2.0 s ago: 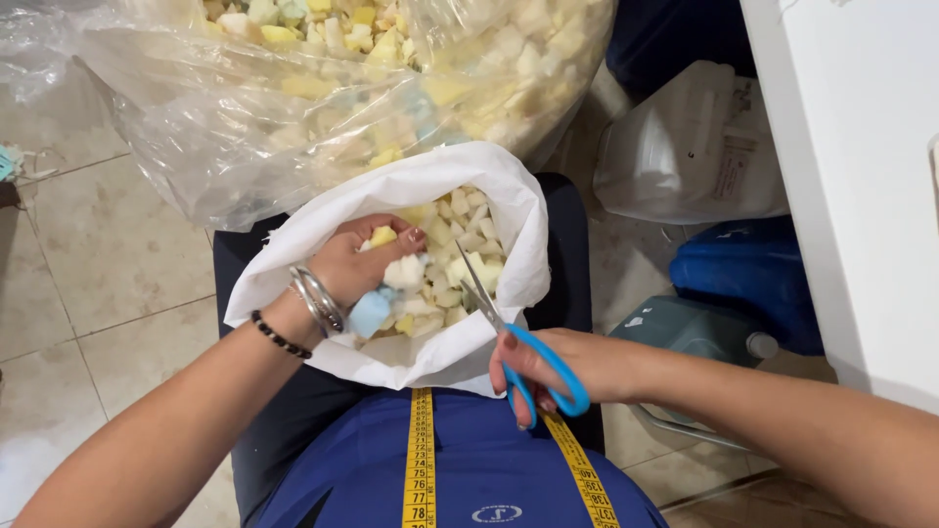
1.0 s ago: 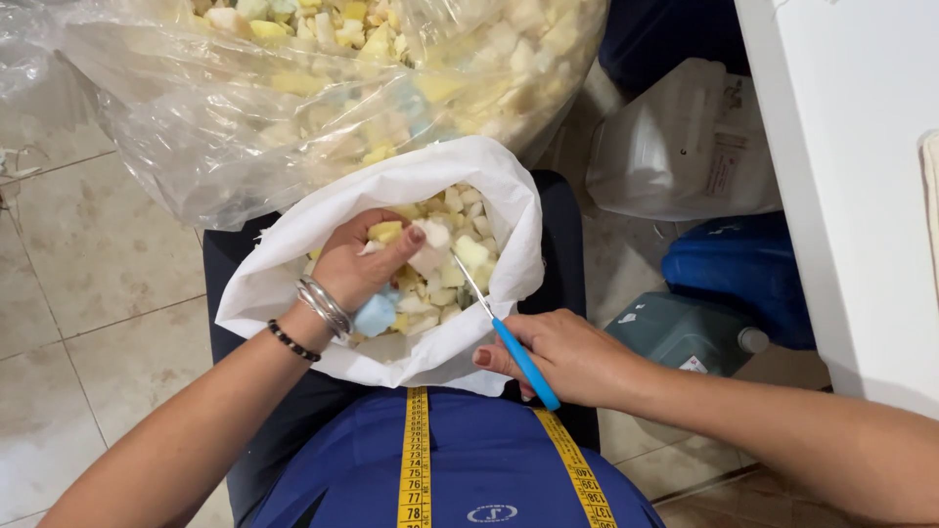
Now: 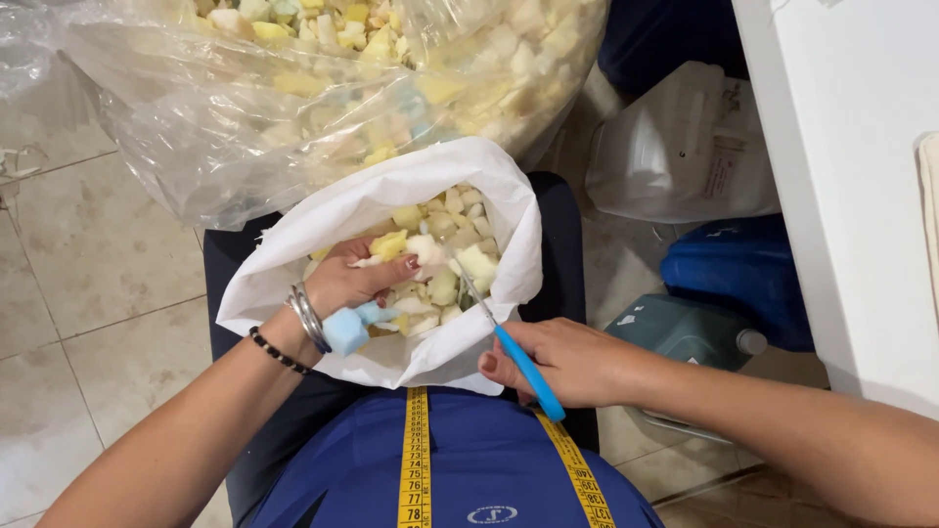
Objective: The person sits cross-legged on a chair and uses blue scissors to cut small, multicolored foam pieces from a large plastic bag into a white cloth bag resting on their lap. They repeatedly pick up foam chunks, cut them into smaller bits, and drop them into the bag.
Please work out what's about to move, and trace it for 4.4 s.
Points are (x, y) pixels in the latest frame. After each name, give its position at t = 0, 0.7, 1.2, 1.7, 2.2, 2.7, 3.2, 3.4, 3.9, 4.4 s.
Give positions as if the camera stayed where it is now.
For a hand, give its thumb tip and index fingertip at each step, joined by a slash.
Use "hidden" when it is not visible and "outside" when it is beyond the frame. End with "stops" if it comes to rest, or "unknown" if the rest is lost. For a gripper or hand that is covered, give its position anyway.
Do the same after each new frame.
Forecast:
blue-handled scissors: (499, 329) (491, 329) (493, 337) (484, 330) (486, 335) (484, 322) (483, 328) (486, 321) (489, 348) (486, 331)
handful of multicolored foam pieces: (393, 260) (410, 267) (389, 250) (403, 262) (412, 270) (404, 261) (401, 266) (387, 257) (398, 258) (401, 260)
left hand: (427, 261)/(411, 263) (451, 281)/(432, 272) (428, 260)/(408, 255) (450, 280)/(429, 264) (449, 294)/(434, 270) (442, 278)/(425, 250) (439, 289)/(415, 261) (434, 279)/(409, 250) (439, 282)/(418, 250) (446, 285)/(412, 258)
right hand: (475, 366)/(510, 377) (467, 352)/(503, 377) (476, 374)/(507, 377) (464, 356)/(496, 374) (466, 363)/(498, 380) (464, 348)/(497, 375) (465, 354)/(496, 376) (466, 350)/(497, 378) (472, 383)/(501, 385) (466, 359)/(501, 383)

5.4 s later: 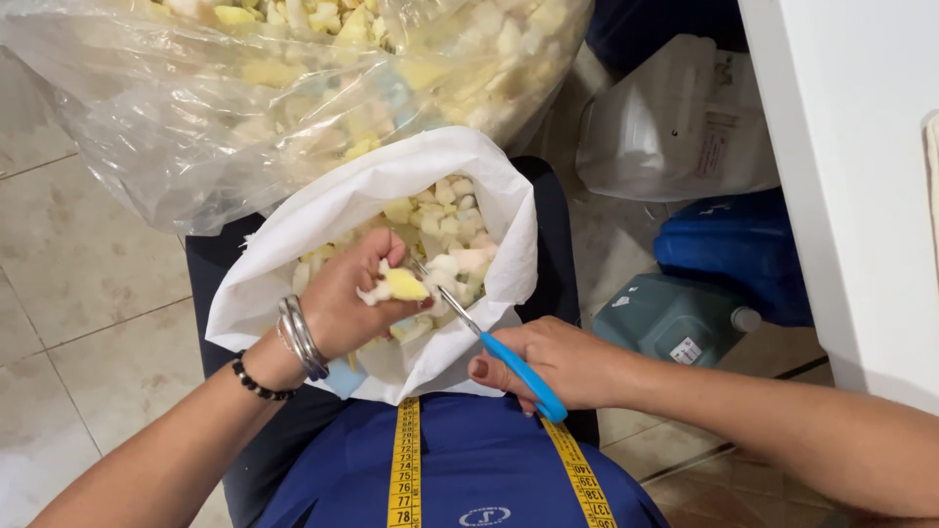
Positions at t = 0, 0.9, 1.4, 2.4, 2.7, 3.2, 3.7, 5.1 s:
blue-handled scissors: (486, 337) (499, 308) (509, 255) (494, 346) (491, 349) (494, 329) (498, 315) (464, 266)
handful of multicolored foam pieces: (399, 285) (383, 277) (463, 281) (429, 287) (430, 294) (402, 265) hidden hidden
left hand: (420, 300)/(394, 263) (417, 295)/(417, 270) (466, 308)/(465, 273) (433, 283)/(431, 303) (441, 292)/(439, 311) (421, 297)/(404, 254) (407, 263)/(411, 248) (364, 303)/(368, 256)
right hand: (466, 364)/(513, 392) (481, 363)/(496, 338) (491, 293)/(498, 272) (480, 394)/(499, 381) (477, 396)/(501, 382) (476, 369)/(497, 379) (476, 365)/(495, 366) (435, 306)/(440, 257)

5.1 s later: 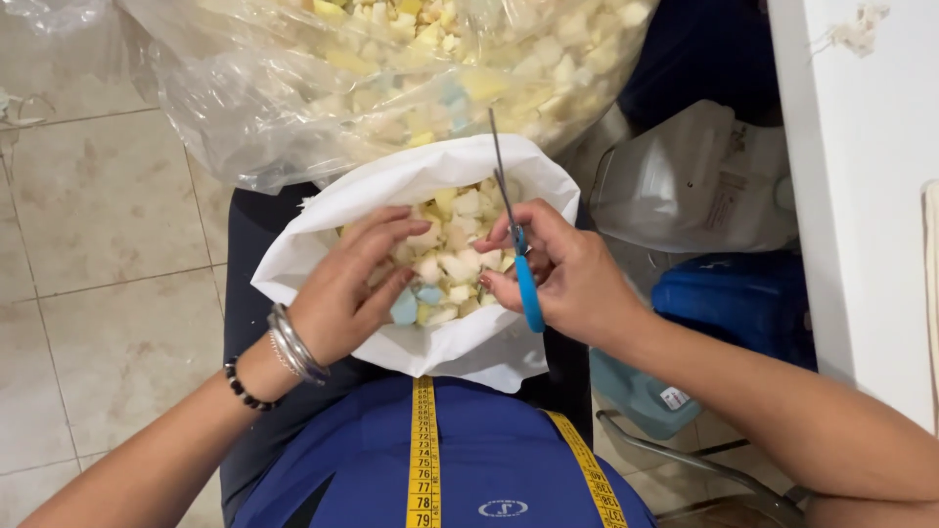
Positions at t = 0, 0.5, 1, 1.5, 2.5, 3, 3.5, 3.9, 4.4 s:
blue-handled scissors: (519, 246) (569, 189) (653, 124) (599, 156) (513, 364) (509, 345) (501, 357) stops
large cream foam chunk: hidden hidden hidden hidden (433, 309) (414, 304) (416, 316) (414, 299) (411, 299)
left hand: (414, 272)/(427, 229) (442, 329)/(491, 280) (447, 116)/(468, 103) (390, 5)/outside (413, 326)/(429, 298) (394, 320)/(403, 294) (403, 329)/(414, 290) (404, 321)/(409, 284) (404, 321)/(413, 289)
right hand: (487, 279)/(498, 236) (541, 234)/(577, 163) (598, 147)/(591, 131) (567, 199)/(565, 177) (496, 423)/(528, 390) (493, 391)/(522, 380) (492, 406)/(527, 378) (488, 419)/(517, 392) (487, 420)/(525, 381)

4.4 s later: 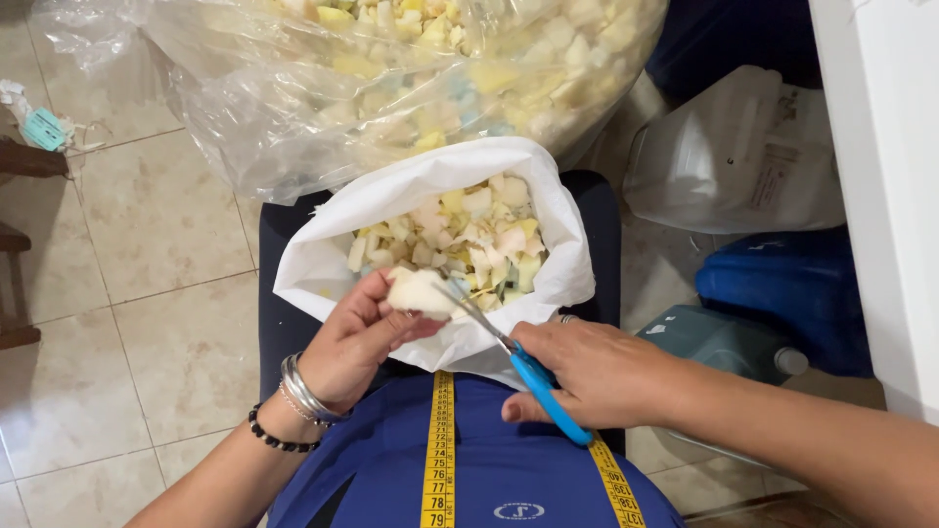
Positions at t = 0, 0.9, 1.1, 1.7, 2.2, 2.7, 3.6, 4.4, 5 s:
large cream foam chunk: (421, 293) (444, 299) (430, 295) (439, 301) (432, 290) (439, 304) (440, 286) (432, 284) (450, 296)
left hand: (414, 316)/(424, 284) (446, 324)/(451, 297) (440, 312)/(444, 296) (458, 330)/(417, 299) (429, 309)/(423, 287) (444, 320)/(417, 289) (433, 300)/(430, 280) (428, 294)/(413, 278) (441, 303)/(433, 294)
right hand: (499, 414)/(540, 373) (497, 412)/(526, 351) (490, 403)/(539, 366) (500, 420)/(520, 353) (491, 391)/(541, 370) (492, 409)/(530, 368) (486, 382)/(521, 385) (490, 387)/(529, 374) (485, 392)/(519, 385)

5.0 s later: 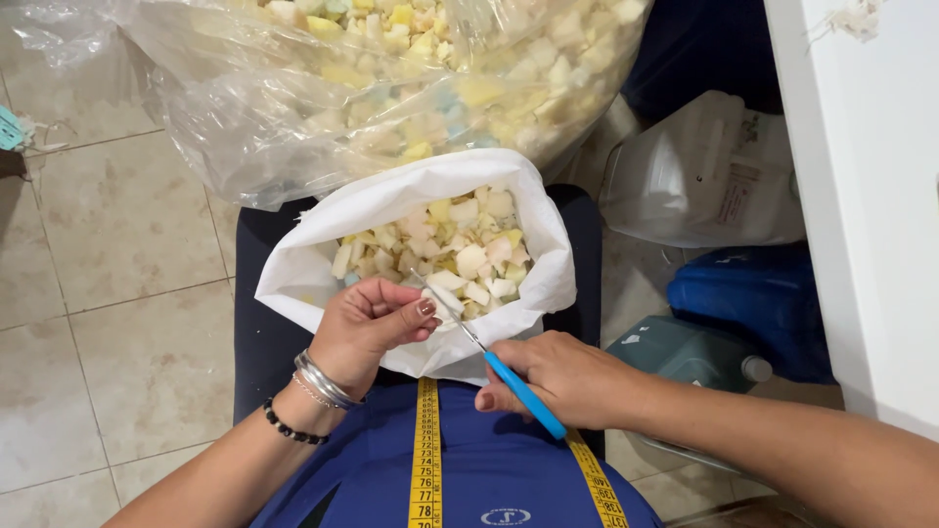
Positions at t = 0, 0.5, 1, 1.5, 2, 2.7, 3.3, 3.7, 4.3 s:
blue-handled scissors: (489, 355) (546, 272) (529, 305) (532, 315) (539, 298) (518, 284) (522, 323) (529, 317) (525, 299)
left hand: (428, 310)/(421, 301) (446, 288)/(457, 259) (501, 326)/(499, 255) (552, 311)/(552, 217) (564, 304)/(577, 250) (552, 289)/(549, 276) (573, 373)/(559, 300) (570, 350)/(575, 299) (559, 343)/(565, 271)
right hand: (474, 398)/(506, 392) (517, 343)/(527, 248) (516, 369)/(514, 297) (511, 380)/(524, 292) (561, 316)/(555, 301) (536, 312)/(525, 268) (527, 326)/(537, 295) (567, 306)/(556, 302) (540, 341)/(529, 271)

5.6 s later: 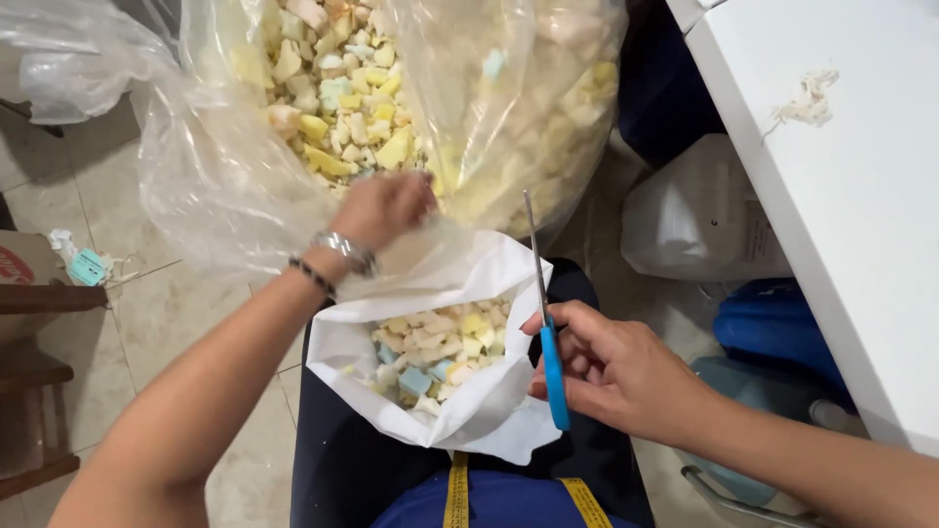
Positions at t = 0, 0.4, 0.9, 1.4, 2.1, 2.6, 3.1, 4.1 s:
blue-handled scissors: (547, 326) (547, 325) (516, 382) (480, 459) (480, 453) (481, 454) (480, 437) (479, 466)
pale yellow foam chunk: (395, 147) (397, 209) (401, 309) (425, 400) (425, 395) (425, 398) (411, 391) (409, 392)
left hand: (429, 183)/(430, 212) (394, 170)/(392, 163) (397, 336)/(386, 298) (412, 424)/(408, 394) (432, 414)/(416, 405) (421, 416)/(419, 404) (401, 407)/(397, 385) (398, 400)/(388, 380)
right hand: (534, 394)/(526, 339) (549, 381)/(525, 333) (544, 425)/(502, 387) (497, 503)/(482, 466) (494, 491)/(489, 480) (493, 489)/(490, 486) (489, 474)/(494, 480) (487, 496)/(503, 500)

